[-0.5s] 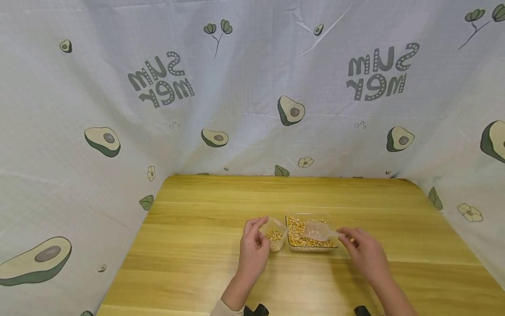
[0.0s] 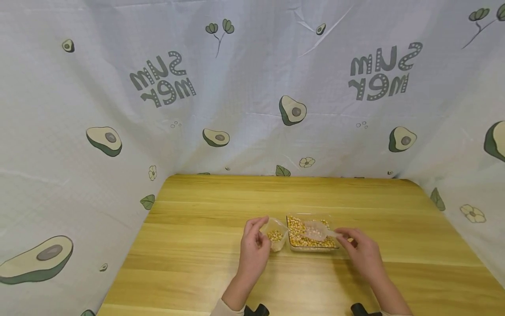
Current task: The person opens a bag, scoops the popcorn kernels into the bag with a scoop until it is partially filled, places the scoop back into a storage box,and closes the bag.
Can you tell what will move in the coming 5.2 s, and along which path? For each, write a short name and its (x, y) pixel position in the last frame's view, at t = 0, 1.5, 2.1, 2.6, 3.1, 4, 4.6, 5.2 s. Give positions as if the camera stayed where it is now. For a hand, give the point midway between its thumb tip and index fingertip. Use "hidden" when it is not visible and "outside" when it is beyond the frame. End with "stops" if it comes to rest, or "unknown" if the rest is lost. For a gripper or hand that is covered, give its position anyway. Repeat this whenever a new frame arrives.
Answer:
right hand: (347, 236) (348, 236) (348, 236) (349, 236) (351, 236) (357, 230) (349, 230) (346, 230)

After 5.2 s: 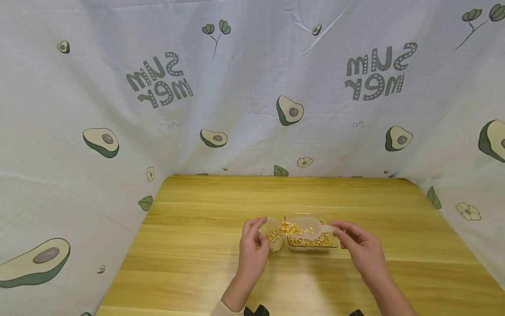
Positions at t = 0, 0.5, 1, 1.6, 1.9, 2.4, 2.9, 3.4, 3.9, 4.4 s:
translucent plastic scoop: (306, 228) (304, 228) (303, 228) (303, 228) (305, 226) (320, 224) (327, 233) (327, 236) (323, 236) (317, 236)
right hand: (343, 229) (341, 228) (340, 228) (341, 229) (346, 228) (359, 228) (362, 232) (360, 233) (351, 236) (347, 240)

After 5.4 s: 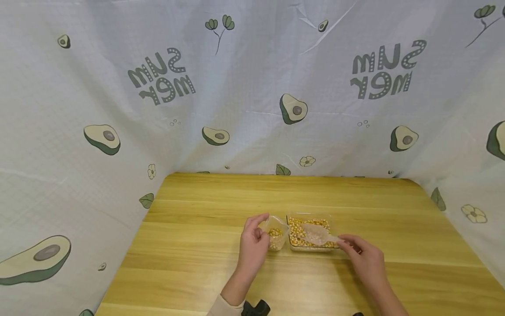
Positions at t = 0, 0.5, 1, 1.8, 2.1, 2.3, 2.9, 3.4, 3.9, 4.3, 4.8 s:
translucent plastic scoop: (318, 235) (318, 234) (318, 234) (319, 231) (320, 227) (318, 227) (309, 227) (305, 226) stops
right hand: (350, 242) (351, 240) (351, 239) (356, 237) (360, 233) (359, 231) (349, 231) (343, 227) stops

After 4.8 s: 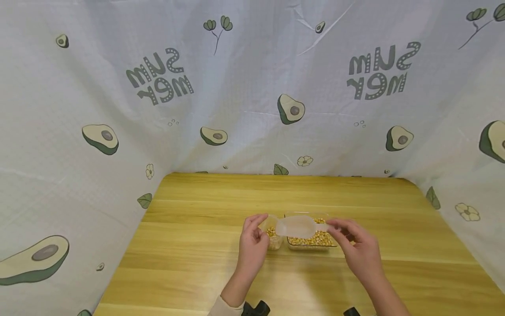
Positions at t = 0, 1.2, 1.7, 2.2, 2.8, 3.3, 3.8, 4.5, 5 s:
translucent plastic scoop: (301, 227) (329, 229) (331, 231) (324, 230) (316, 230) (315, 231) (316, 231) (318, 231) (323, 231)
right hand: (339, 228) (367, 231) (364, 233) (351, 231) (345, 236) (346, 233) (347, 234) (348, 234) (353, 235)

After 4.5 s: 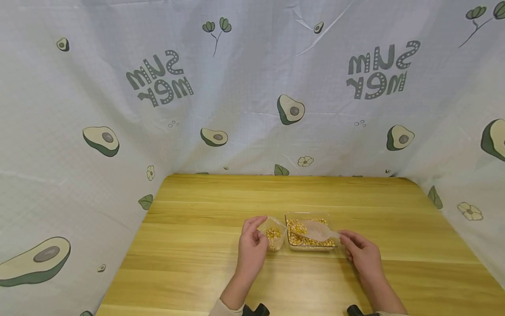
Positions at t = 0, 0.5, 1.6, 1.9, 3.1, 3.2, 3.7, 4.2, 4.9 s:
translucent plastic scoop: (319, 232) (323, 231) (304, 227) (302, 227) (298, 228) (301, 227) (313, 223) (316, 228) (316, 234)
right hand: (349, 234) (354, 235) (345, 228) (342, 227) (339, 229) (343, 229) (356, 228) (355, 232) (351, 238)

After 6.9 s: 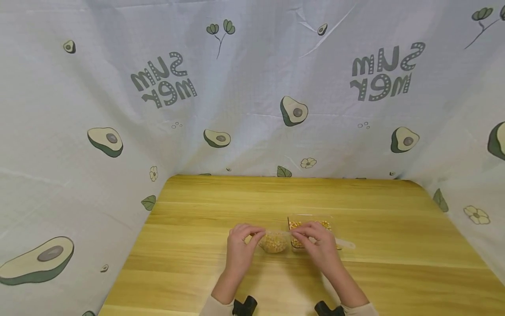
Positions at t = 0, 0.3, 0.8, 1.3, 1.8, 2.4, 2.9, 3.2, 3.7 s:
right hand: (303, 236) (302, 234) (292, 234) (293, 234) (293, 236) (281, 234) stops

